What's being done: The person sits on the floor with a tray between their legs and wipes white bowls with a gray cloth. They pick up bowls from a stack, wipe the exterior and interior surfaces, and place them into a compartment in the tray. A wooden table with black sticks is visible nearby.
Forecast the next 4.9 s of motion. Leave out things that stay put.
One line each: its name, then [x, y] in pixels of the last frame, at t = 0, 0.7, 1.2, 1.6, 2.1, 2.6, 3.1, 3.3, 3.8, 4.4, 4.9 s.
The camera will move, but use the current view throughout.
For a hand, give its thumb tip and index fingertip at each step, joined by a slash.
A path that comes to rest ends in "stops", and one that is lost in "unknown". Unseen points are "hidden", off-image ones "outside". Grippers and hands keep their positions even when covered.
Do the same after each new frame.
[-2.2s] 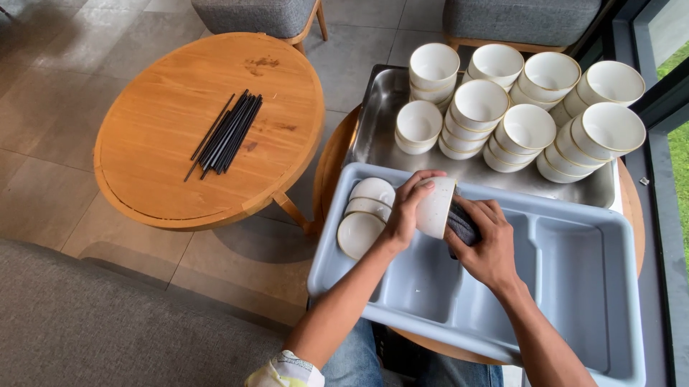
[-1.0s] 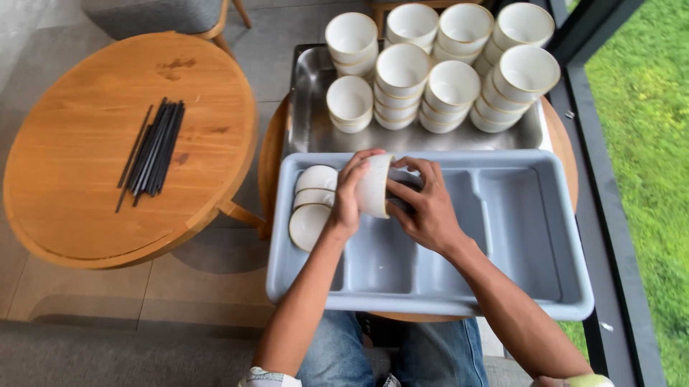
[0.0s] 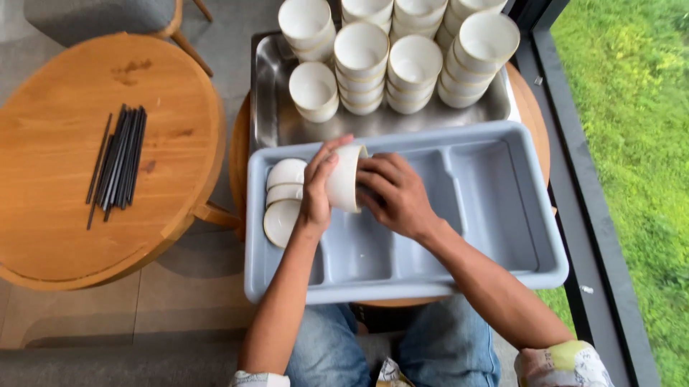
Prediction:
white bowl with gold rim: [346, 177] [341, 173] [340, 178] [347, 174] [328, 185] [335, 180] [341, 180] [341, 178] [351, 174] [361, 151] [331, 153]
gray cloth with yellow underside: [368, 185] [381, 192] [357, 160] [381, 146] [344, 168] [357, 159] [370, 168] [367, 174] [379, 179] [394, 174] [399, 146]
left hand: [334, 155]/[348, 131] [336, 160]/[343, 137] [330, 146]/[344, 141] [324, 150]/[344, 134] [320, 152]/[334, 142] [321, 157]/[335, 144] [335, 163]/[343, 147] [335, 159]/[343, 144] [349, 176]/[352, 141] [372, 178]/[324, 129] [341, 175]/[296, 128]
right hand: [355, 190]/[354, 178] [369, 160]/[360, 177] [369, 180]/[368, 163] [381, 162]/[388, 159] [364, 211]/[346, 151] [338, 235]/[325, 174] [356, 207]/[359, 210] [366, 212]/[371, 215] [349, 186]/[357, 172] [380, 139]/[371, 136] [418, 128]/[412, 130]

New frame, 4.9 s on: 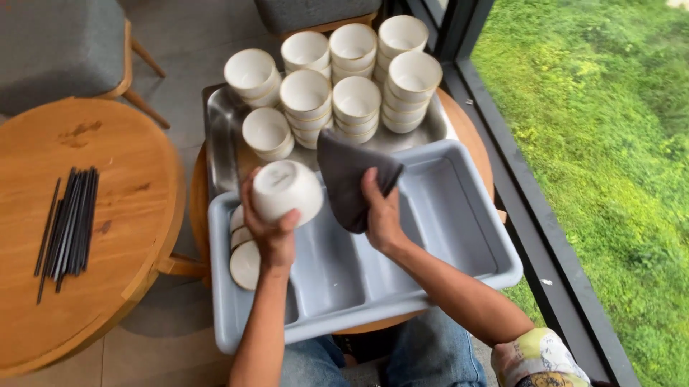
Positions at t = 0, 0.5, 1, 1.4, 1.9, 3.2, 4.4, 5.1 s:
white bowl with gold rim: [287, 192] [289, 204] [291, 216] [329, 213] [318, 208] [308, 229] [329, 196] [318, 204]
gray cloth with yellow underside: [351, 177] [302, 209] [307, 219] [357, 212] [343, 220] [321, 210] [351, 214] [338, 210]
left hand: [299, 212]/[251, 172] [282, 199]/[292, 162] [274, 195]/[295, 162] [356, 240]/[323, 183] [336, 228]/[305, 174] [294, 200]/[305, 172] [311, 211]/[322, 227] [297, 205]/[304, 234]
right hand: [363, 159]/[362, 161] [313, 247]/[304, 217] [321, 223]/[299, 187] [316, 195]/[306, 193] [331, 174]/[305, 198] [306, 257]/[299, 200] [330, 199]/[332, 156] [310, 227]/[315, 165]

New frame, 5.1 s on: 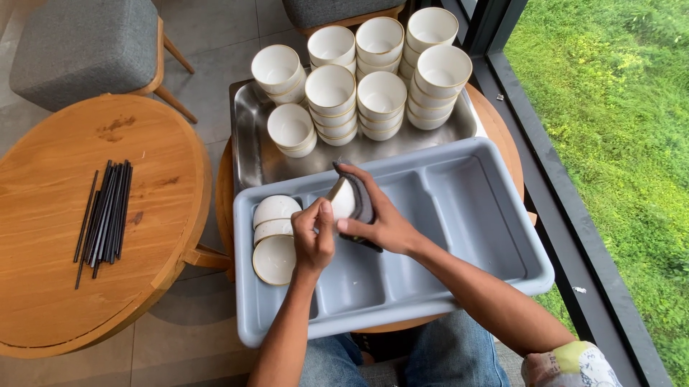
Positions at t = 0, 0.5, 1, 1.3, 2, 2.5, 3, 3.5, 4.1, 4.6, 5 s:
white bowl with gold rim: [343, 201] [333, 211] [336, 206] [327, 210] [335, 197] [353, 194] [335, 207] [340, 190] [344, 193] [337, 200] [342, 190]
gray cloth with yellow underside: [363, 207] [359, 215] [361, 228] [358, 220] [359, 201] [371, 223] [360, 220] [370, 201] [372, 217] [368, 221] [365, 211]
left hand: [323, 202]/[328, 230] [312, 212]/[330, 229] [289, 203]/[291, 180] [291, 192]/[306, 175] [316, 190]/[316, 172] [295, 188]/[313, 174] [307, 189]/[315, 171] [352, 206]/[315, 169] [350, 201]/[322, 171] [300, 185]/[325, 167] [343, 196]/[317, 165]
right hand: [335, 224]/[341, 162] [333, 240]/[335, 169] [342, 214]/[344, 167] [333, 227]/[337, 176] [330, 219]/[346, 168] [363, 187]/[358, 155] [343, 215]/[343, 169] [358, 184]/[356, 155] [375, 173]/[357, 158] [349, 200]/[343, 159] [351, 204]/[352, 154]

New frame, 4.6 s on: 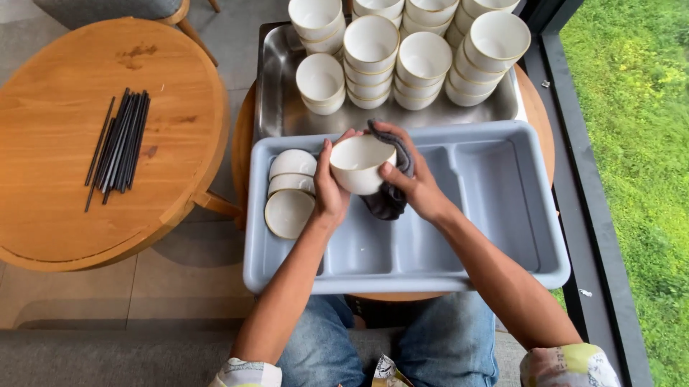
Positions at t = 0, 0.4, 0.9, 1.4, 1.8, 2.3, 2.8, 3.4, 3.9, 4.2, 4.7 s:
white bowl with gold rim: [362, 163] [369, 154] [365, 147] [374, 147] [375, 153] [377, 153] [375, 155] [364, 146] [388, 157] [391, 162] [389, 170]
gray cloth with yellow underside: [392, 189] [390, 178] [393, 179] [402, 177] [398, 185] [398, 183] [395, 184] [397, 157] [424, 170] [418, 186] [420, 182]
left hand: [326, 142]/[353, 129] [368, 161]/[345, 125] [368, 161]/[340, 123] [383, 180]/[348, 125] [381, 176]/[347, 127] [391, 191]/[348, 126] [394, 191]/[347, 129] [388, 184]/[335, 128] [403, 198]/[357, 123] [410, 200]/[368, 135] [397, 213]/[367, 135]
right hand: [376, 164]/[376, 120] [379, 167]/[386, 116] [395, 143]/[393, 105] [408, 136]/[400, 106] [389, 148]/[394, 106] [387, 158]/[390, 112] [404, 142]/[386, 120] [425, 143]/[394, 110] [438, 124]/[387, 120] [419, 136]/[382, 139] [417, 145]/[394, 138]

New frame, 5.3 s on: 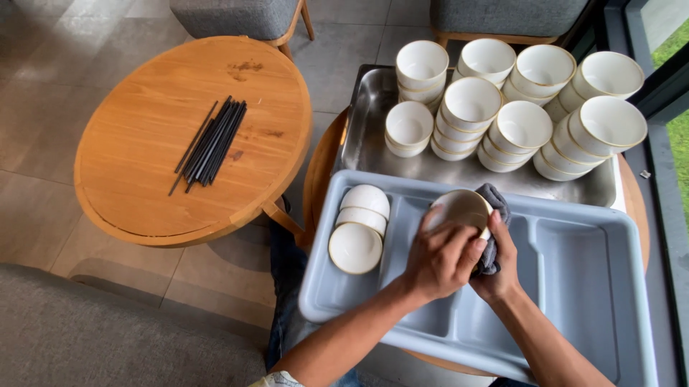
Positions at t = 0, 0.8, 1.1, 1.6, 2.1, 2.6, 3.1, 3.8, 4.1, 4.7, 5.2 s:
white bowl with gold rim: [461, 215] [466, 238] [454, 245] [460, 236] [459, 236] [470, 235] [466, 238] [469, 226] [459, 226] [429, 221] [440, 227]
gray cloth with yellow underside: [492, 228] [491, 254] [473, 261] [486, 259] [477, 255] [488, 260] [494, 259] [493, 251] [535, 230] [460, 211] [462, 240]
left hand: [482, 241]/[475, 240] [452, 203]/[445, 231] [457, 211]/[435, 241] [439, 195]/[451, 206] [453, 208]/[459, 203] [458, 210]/[462, 210] [431, 198]/[453, 208] [453, 206]/[462, 208] [432, 196]/[458, 197] [416, 195]/[433, 189] [441, 206]/[445, 198]
right hand: [501, 204]/[464, 217] [510, 209]/[475, 213] [488, 229]/[473, 245] [508, 221]/[501, 250] [484, 239]/[474, 247] [490, 248]/[486, 256] [491, 254]/[485, 257] [492, 238]/[496, 254] [583, 236]/[559, 219] [444, 254]/[459, 204] [461, 276]/[437, 265]

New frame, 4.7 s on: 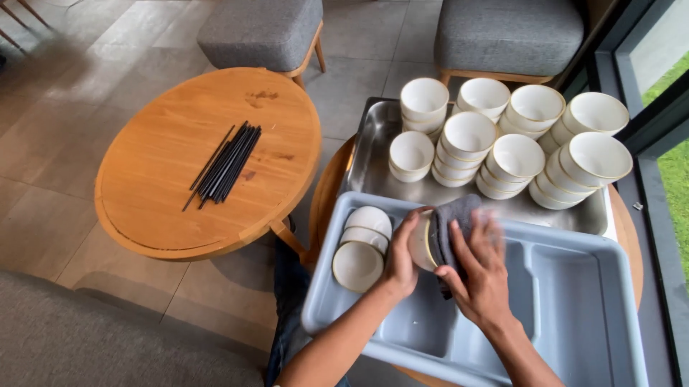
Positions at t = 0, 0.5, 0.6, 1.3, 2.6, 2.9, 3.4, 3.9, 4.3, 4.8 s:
white bowl with gold rim: [426, 240] [436, 245] [436, 246] [432, 242] [429, 229] [437, 235] [432, 229] [434, 234] [423, 224] [431, 232]
gray cloth with yellow underside: [454, 230] [458, 260] [452, 273] [455, 250] [456, 251] [461, 273] [509, 230] [453, 271] [505, 246] [487, 243]
left hand: [414, 215]/[431, 210] [437, 225]/[441, 218] [441, 229]/[442, 218] [427, 220]/[435, 215] [426, 209]/[432, 203] [443, 227]/[442, 206] [420, 203]/[432, 204] [439, 217]/[438, 208] [419, 204]/[430, 196] [430, 210]/[439, 208]
right hand: [440, 270]/[454, 224] [456, 295]/[433, 283] [442, 292]/[431, 280] [445, 273]/[454, 222] [433, 287]/[441, 233] [435, 277]/[450, 285] [521, 240]/[511, 220] [428, 274]/[441, 278] [528, 243]/[521, 222] [502, 246]/[484, 232]

